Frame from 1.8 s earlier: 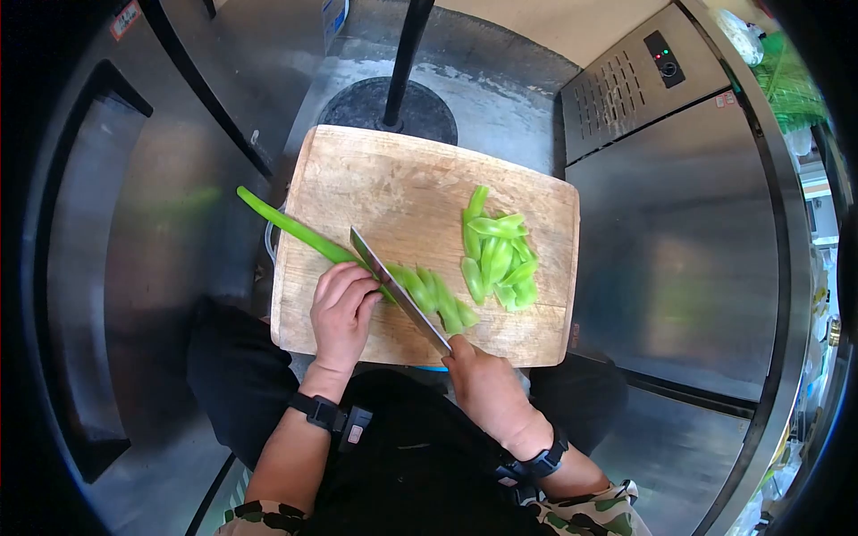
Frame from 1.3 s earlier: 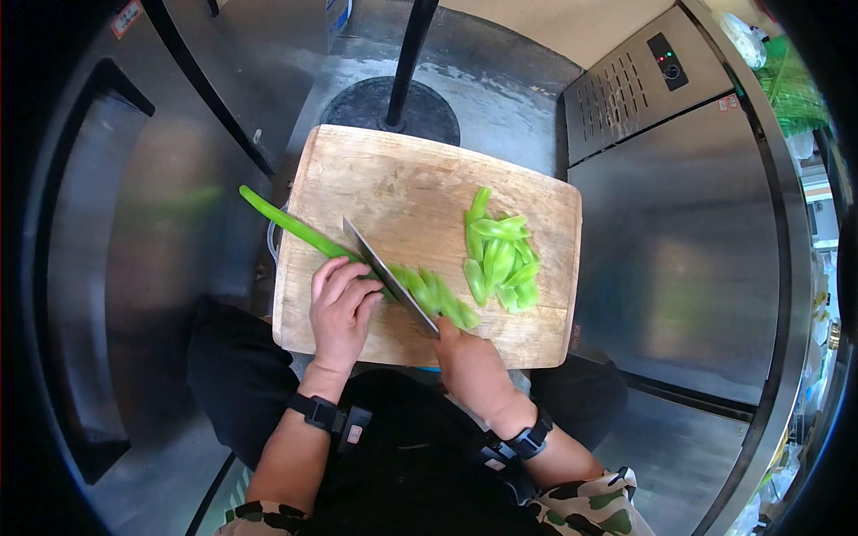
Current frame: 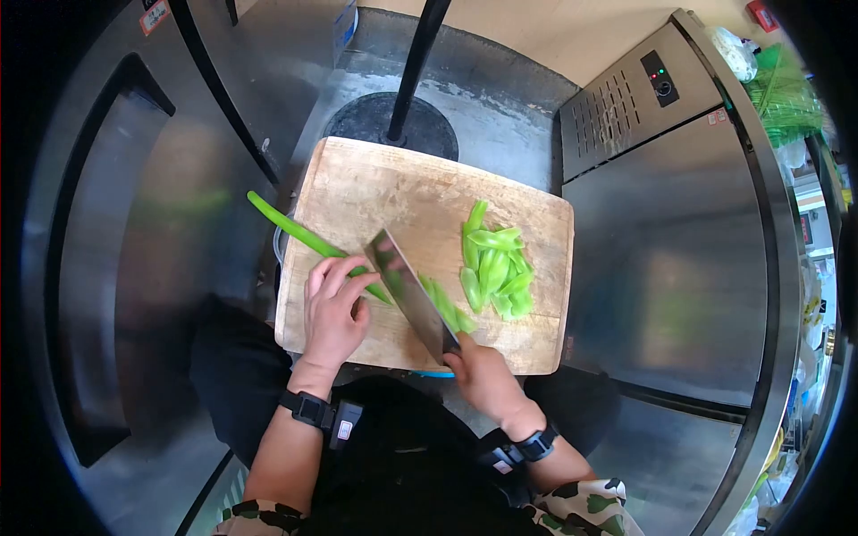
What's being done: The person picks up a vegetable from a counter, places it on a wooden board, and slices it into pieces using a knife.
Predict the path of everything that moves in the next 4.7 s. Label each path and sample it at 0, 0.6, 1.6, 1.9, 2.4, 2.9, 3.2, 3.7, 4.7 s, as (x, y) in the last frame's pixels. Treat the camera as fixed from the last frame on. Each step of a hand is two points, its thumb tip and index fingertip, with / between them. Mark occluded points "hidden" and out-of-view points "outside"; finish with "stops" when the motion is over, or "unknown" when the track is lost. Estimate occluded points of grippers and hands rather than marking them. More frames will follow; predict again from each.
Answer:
steel cleaver with wooden handle: (410, 293) (457, 293) (441, 320) (428, 303) (434, 309) (420, 295) (424, 278) (425, 302) (420, 300)
long green vegetable stalk: (320, 247) (366, 271) (364, 269) (361, 267) (360, 267) stops
left hand: (364, 300)/(373, 280) (407, 317)/(415, 303) (408, 310)/(413, 300) (407, 311)/(412, 301) (406, 311)/(409, 302) (407, 311)/(408, 301) (406, 311)/(406, 300) stops
right hand: (448, 357)/(455, 345) (493, 361)/(501, 354) (481, 384)/(490, 376) (467, 364)/(475, 358) (478, 373)/(487, 366) (460, 358)/(467, 348) (461, 344)/(469, 336) (467, 368)/(476, 360) (463, 364)/(474, 358)

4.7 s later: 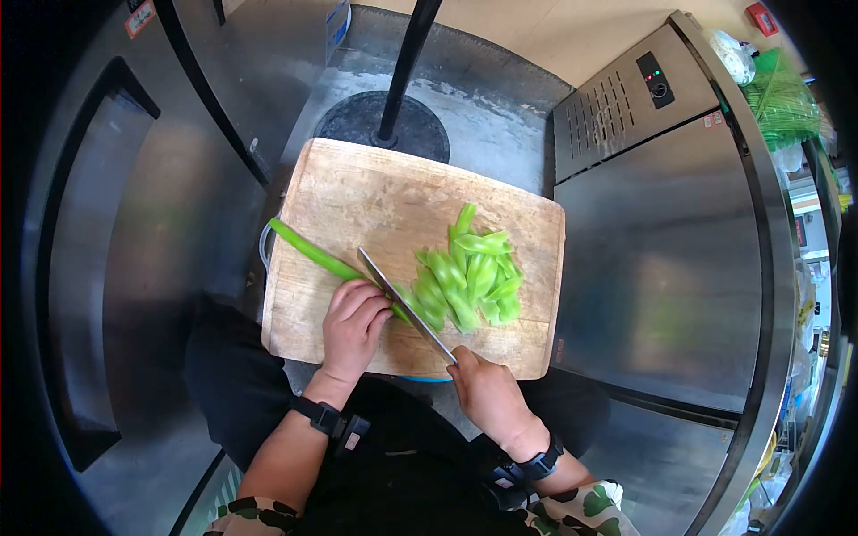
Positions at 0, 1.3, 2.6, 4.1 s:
steel cleaver with wooden handle: (406, 306) (386, 285) (394, 282) (384, 291)
left hand: (386, 313)/(385, 304) (379, 307)/(379, 298) (364, 301)/(365, 290) (363, 299)/(360, 290)
right hand: (449, 371)/(460, 365) (430, 350)/(437, 340) (432, 347)/(443, 341) (430, 358)/(440, 350)

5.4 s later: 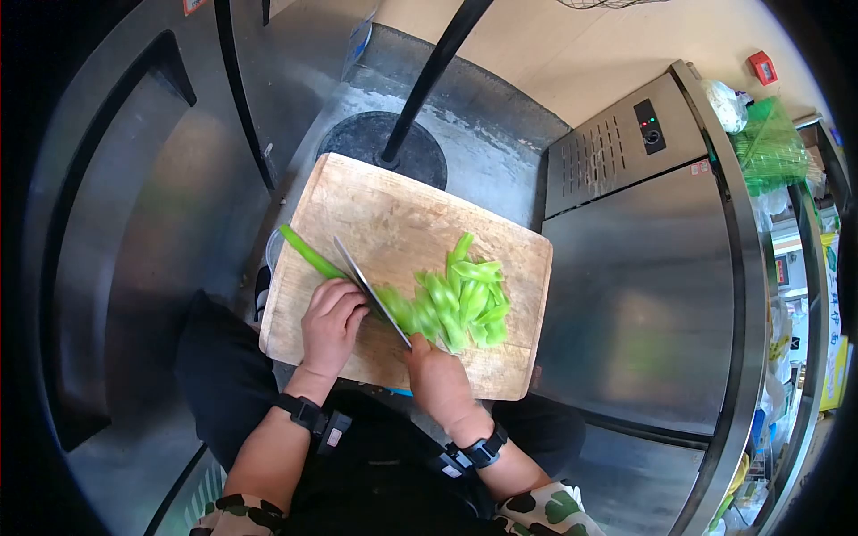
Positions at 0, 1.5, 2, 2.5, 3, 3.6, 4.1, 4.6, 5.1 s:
steel cleaver with wooden handle: (373, 292) (403, 326) (398, 312) (389, 311) (388, 311) (388, 297) (415, 316) (408, 307) (401, 300)
long green vegetable stalk: (328, 271) (350, 287) (351, 288) (345, 282) (346, 284) (348, 284) (368, 303) stops
left hand: (363, 311)/(361, 302) (376, 323)/(375, 313) (375, 322)/(371, 313) (373, 321)/(369, 312) (368, 317)/(364, 309) (377, 327)/(376, 317) stops
right hand: (409, 357)/(416, 350) (436, 386)/(445, 383) (435, 379)/(444, 374) (423, 372)/(433, 368) (425, 374)/(435, 370) (419, 358)/(427, 353) (444, 384)/(455, 378) unknown

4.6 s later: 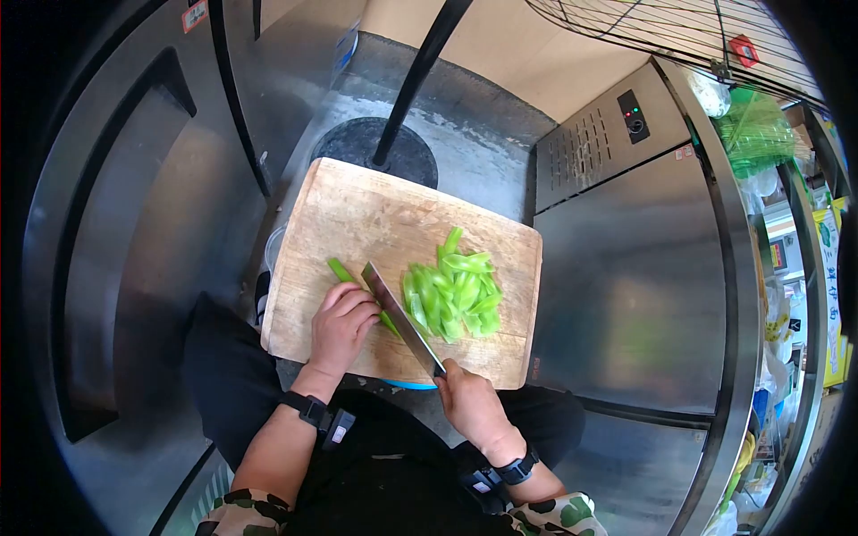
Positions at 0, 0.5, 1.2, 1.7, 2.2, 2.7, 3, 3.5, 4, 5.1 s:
steel cleaver with wooden handle: (401, 299) (395, 293) (388, 305) (393, 300) (385, 304) (389, 295) (384, 302) (375, 287) (379, 299) (377, 297)
long green vegetable stalk: (363, 296) (361, 293) (357, 290) stops

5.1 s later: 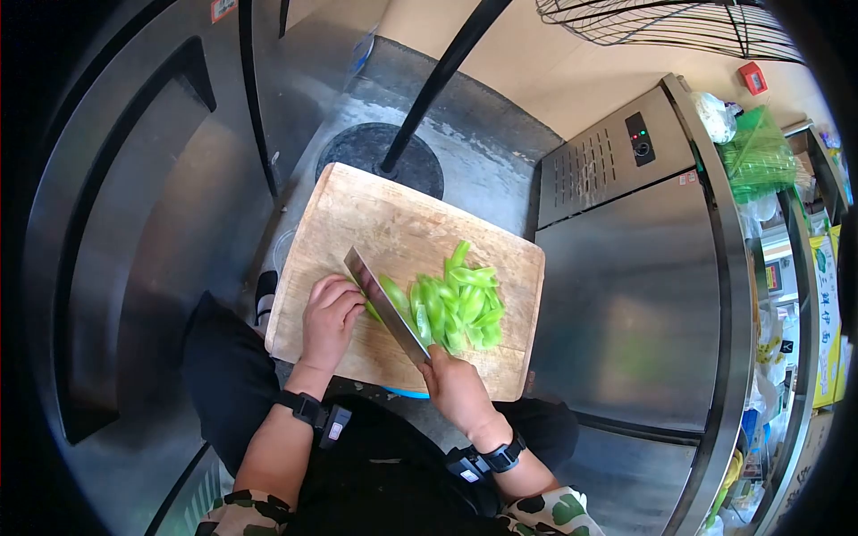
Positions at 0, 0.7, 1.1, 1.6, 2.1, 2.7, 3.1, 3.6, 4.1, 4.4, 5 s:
steel cleaver with wooden handle: (386, 307) (390, 287) (382, 303) (378, 288) (376, 299) (370, 292) (441, 294) (458, 311) (471, 324) (512, 323) (553, 310)
long green vegetable stalk: (361, 299) (361, 299) (360, 300) (359, 298) (357, 298) (357, 296) (341, 300) (417, 339) hidden hidden hidden
left hand: (361, 309)/(360, 302) (357, 307)/(357, 299) (355, 305)/(354, 298) (355, 305)/(354, 296) (347, 298)/(348, 290) (351, 301)/(350, 293) (344, 304)/(341, 296) (421, 326)/(437, 322) (428, 295)/(445, 295) (434, 291)/(448, 286) (457, 307)/(455, 302)
right hand: (421, 365)/(430, 360) (416, 348)/(425, 344) (417, 362)/(428, 357) (407, 345)/(415, 340) (414, 358)/(422, 353) (402, 347)/(409, 340) (450, 347)/(447, 344) (477, 346)/(462, 356) (490, 354)/(470, 362) (521, 353)/(504, 358) (546, 340)/(534, 337)

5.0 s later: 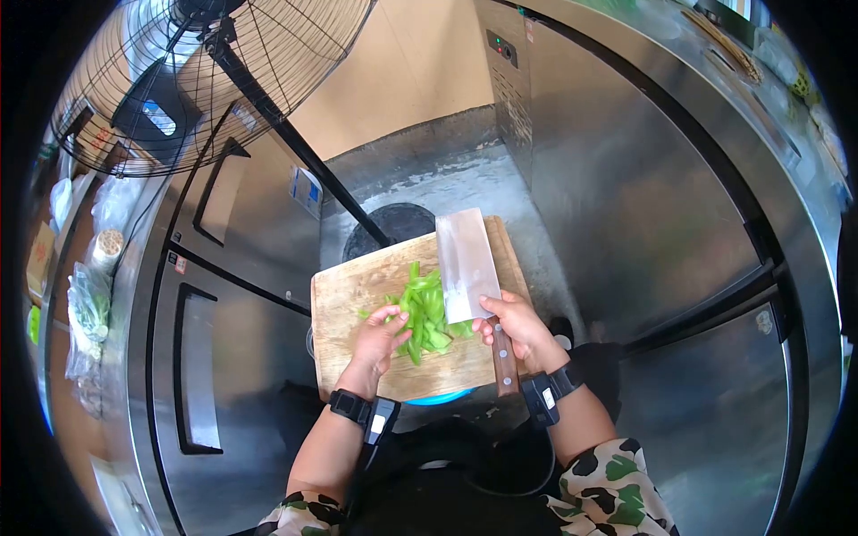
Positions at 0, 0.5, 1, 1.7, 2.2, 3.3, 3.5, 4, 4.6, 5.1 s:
steel cleaver with wooden handle: (468, 267) (483, 255) (473, 265) (474, 257) (474, 259) (450, 276) (408, 326) (377, 354) (506, 295) (505, 280)
left hand: (404, 315)/(401, 313) (366, 318)/(367, 316) (401, 299)/(400, 293) (381, 349)/(380, 343) (398, 321)/(397, 314) (369, 366)/(362, 355) (378, 366)/(368, 356) (378, 371)/(372, 358) (397, 324)/(394, 311) (390, 319)/(396, 299)
right hand: (480, 296)/(472, 300) (491, 295)/(489, 298) (506, 311)/(503, 307) (495, 301)/(499, 297) (495, 298)/(499, 295) (482, 326)/(487, 322) (441, 372)/(448, 371) (409, 386)/(416, 382) (521, 351)/(521, 350) (521, 329)/(523, 324)

